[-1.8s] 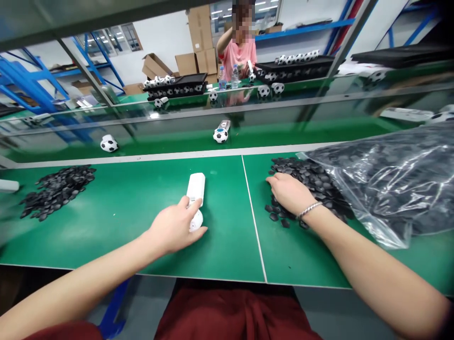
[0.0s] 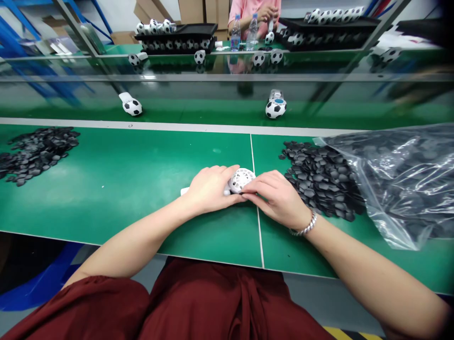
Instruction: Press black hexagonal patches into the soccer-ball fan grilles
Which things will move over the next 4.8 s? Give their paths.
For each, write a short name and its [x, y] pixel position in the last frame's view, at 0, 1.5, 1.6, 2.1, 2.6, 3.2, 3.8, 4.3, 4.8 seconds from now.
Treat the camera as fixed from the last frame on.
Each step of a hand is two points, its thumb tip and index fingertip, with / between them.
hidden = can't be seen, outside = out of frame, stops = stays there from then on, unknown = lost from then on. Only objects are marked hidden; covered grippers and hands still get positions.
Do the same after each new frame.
white soccer-ball handheld fan: [221, 186] [221, 176] [222, 175] [223, 175] [223, 175] [223, 173] [223, 175] [230, 173] [236, 173]
black hexagonal patch: [240, 192] [228, 191] [227, 191] [227, 188] [227, 189] [226, 189] [225, 189] [226, 192] hidden
black hexagonal patch: hidden hidden hidden [269, 174] [246, 193] [241, 193] [241, 193] [236, 196] [230, 195]
left hand: [248, 199]/[240, 169] [219, 183]/[242, 170] [217, 181]/[243, 169] [218, 179]/[243, 169] [237, 203]/[244, 168] [245, 200]/[243, 169] [245, 203]/[244, 170] [244, 206]/[249, 175] [243, 207]/[252, 180]
right hand: [246, 194]/[244, 192] [284, 175]/[285, 176] [283, 174]/[285, 175] [271, 176]/[267, 175] [253, 193]/[245, 195] [244, 193]/[246, 179] [255, 181]/[256, 174] [279, 182]/[277, 182] [281, 185]/[276, 187]

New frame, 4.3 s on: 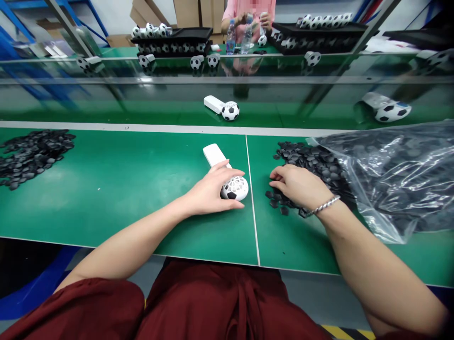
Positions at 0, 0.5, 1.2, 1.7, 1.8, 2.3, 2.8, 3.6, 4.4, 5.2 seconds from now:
white soccer-ball handheld fan: [226, 173] [231, 173] [231, 174] [232, 174] [232, 174] [232, 173] [231, 173] [231, 172] [231, 172] [238, 171]
black hexagonal patch: hidden hidden hidden [266, 192] [264, 195] [249, 186] [242, 196] [240, 192] [239, 193] [224, 190]
black hexagonal patch: hidden [255, 204] [255, 204] [255, 204] [255, 204] [255, 204] [255, 204] [255, 204] [254, 203] [249, 188]
left hand: [239, 206]/[244, 175] [238, 206]/[247, 180] [228, 204]/[248, 179] [231, 204]/[249, 179] [231, 204]/[249, 179] [231, 205]/[249, 179] [244, 208]/[246, 174] [241, 199]/[244, 175] [245, 201]/[240, 172] [234, 198]/[234, 171]
right hand: [273, 181]/[272, 181] [276, 184]/[270, 186] [268, 193]/[267, 195] [268, 193]/[266, 194] [266, 194]/[265, 197] [256, 187]/[248, 187] [247, 193]/[243, 195] [242, 193]/[244, 179] [253, 204]/[255, 202] [249, 187]/[248, 188]

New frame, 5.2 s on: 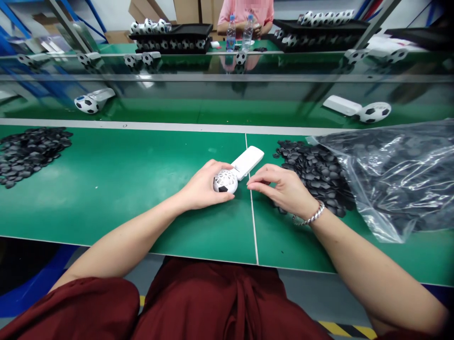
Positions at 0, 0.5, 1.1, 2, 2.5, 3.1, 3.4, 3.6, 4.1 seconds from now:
white soccer-ball handheld fan: [238, 170] [244, 177] [244, 177] [243, 177] [244, 177] [244, 176] [238, 174] [234, 164] [241, 162]
black hexagonal patch: [223, 189] [218, 189] [218, 190] [219, 190] [220, 189] [219, 190] [215, 181] hidden hidden
black hexagonal patch: [248, 187] [241, 187] [240, 190] [235, 191] [234, 190] [233, 191] [230, 181] hidden hidden
left hand: [233, 197]/[233, 170] [225, 196]/[239, 173] [233, 200]/[240, 173] [234, 196]/[241, 175] [232, 195]/[239, 176] [233, 200]/[238, 175] [227, 189]/[229, 164] [223, 168]/[217, 151] [232, 171]/[223, 150]
right hand: [248, 186]/[247, 187] [247, 188]/[244, 188] [244, 194]/[243, 194] [238, 192]/[237, 193] [236, 190]/[244, 189] [240, 186]/[248, 185] [247, 180]/[254, 162] [251, 177]/[257, 156] [255, 172]/[253, 160]

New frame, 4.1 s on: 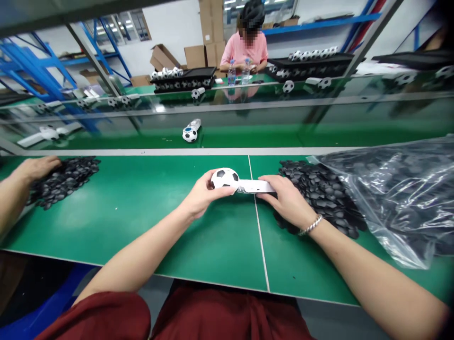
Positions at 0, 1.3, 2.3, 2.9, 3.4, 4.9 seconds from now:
white soccer-ball handheld fan: [243, 184] [274, 122] [301, 127] stops
black hexagonal patch: hidden hidden hidden hidden [263, 190] [254, 195]
left hand: [237, 192]/[228, 172] [268, 130]/[263, 126] [263, 238]/[268, 214] stops
right hand: [259, 192]/[257, 180] [248, 211]/[240, 198] [270, 190]/[266, 184] [269, 190]/[264, 191] [262, 192]/[259, 188] [258, 197]/[252, 198]

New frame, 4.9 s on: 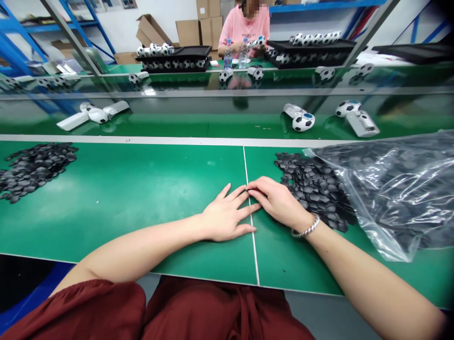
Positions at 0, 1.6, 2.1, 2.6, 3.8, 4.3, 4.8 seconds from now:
white soccer-ball handheld fan: [109, 111] [109, 111] [143, 103] [159, 105] [203, 236] [221, 210] [211, 200]
black hexagonal patch: [248, 190] [250, 190] [251, 186] hidden [248, 189] [256, 178] [241, 198]
left hand: [257, 233]/[261, 206] [241, 221]/[248, 190] [155, 128]/[149, 113] [160, 117]/[155, 113] [197, 228]/[226, 204] [236, 208]/[228, 188] [237, 205]/[236, 176]
right hand: [252, 191]/[245, 192] [252, 189]/[251, 190] [253, 186]/[250, 190] [252, 186]/[250, 186] [251, 190]/[248, 191] [258, 180]/[258, 181] [243, 200]/[245, 201]

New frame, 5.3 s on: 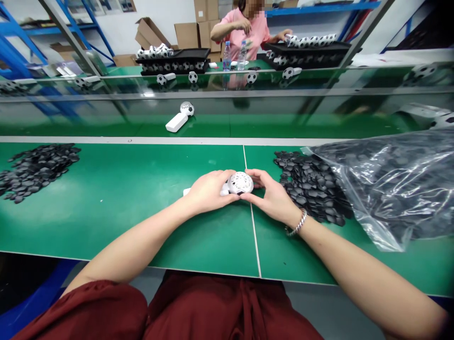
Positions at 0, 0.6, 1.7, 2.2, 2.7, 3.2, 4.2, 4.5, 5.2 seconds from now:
white soccer-ball handheld fan: [221, 188] [223, 188] [220, 179] [224, 177] stops
black hexagonal patch: [240, 195] [239, 194] [223, 191] stops
black hexagonal patch: hidden hidden hidden hidden [264, 184] [255, 180] [237, 197] stops
left hand: [240, 196]/[238, 176] [239, 195]/[237, 176] [214, 181]/[236, 173] [215, 182]/[233, 174] [216, 188]/[235, 175] [217, 191]/[236, 175] [236, 204]/[239, 175] [236, 202]/[239, 175] [242, 208]/[241, 176]
right hand: [241, 195]/[245, 176] [242, 194]/[244, 176] [267, 182]/[267, 184] [267, 185]/[269, 186] [265, 183]/[265, 185] [259, 180]/[252, 181] [239, 199]/[241, 193] [236, 199]/[238, 177] [257, 190]/[258, 186]

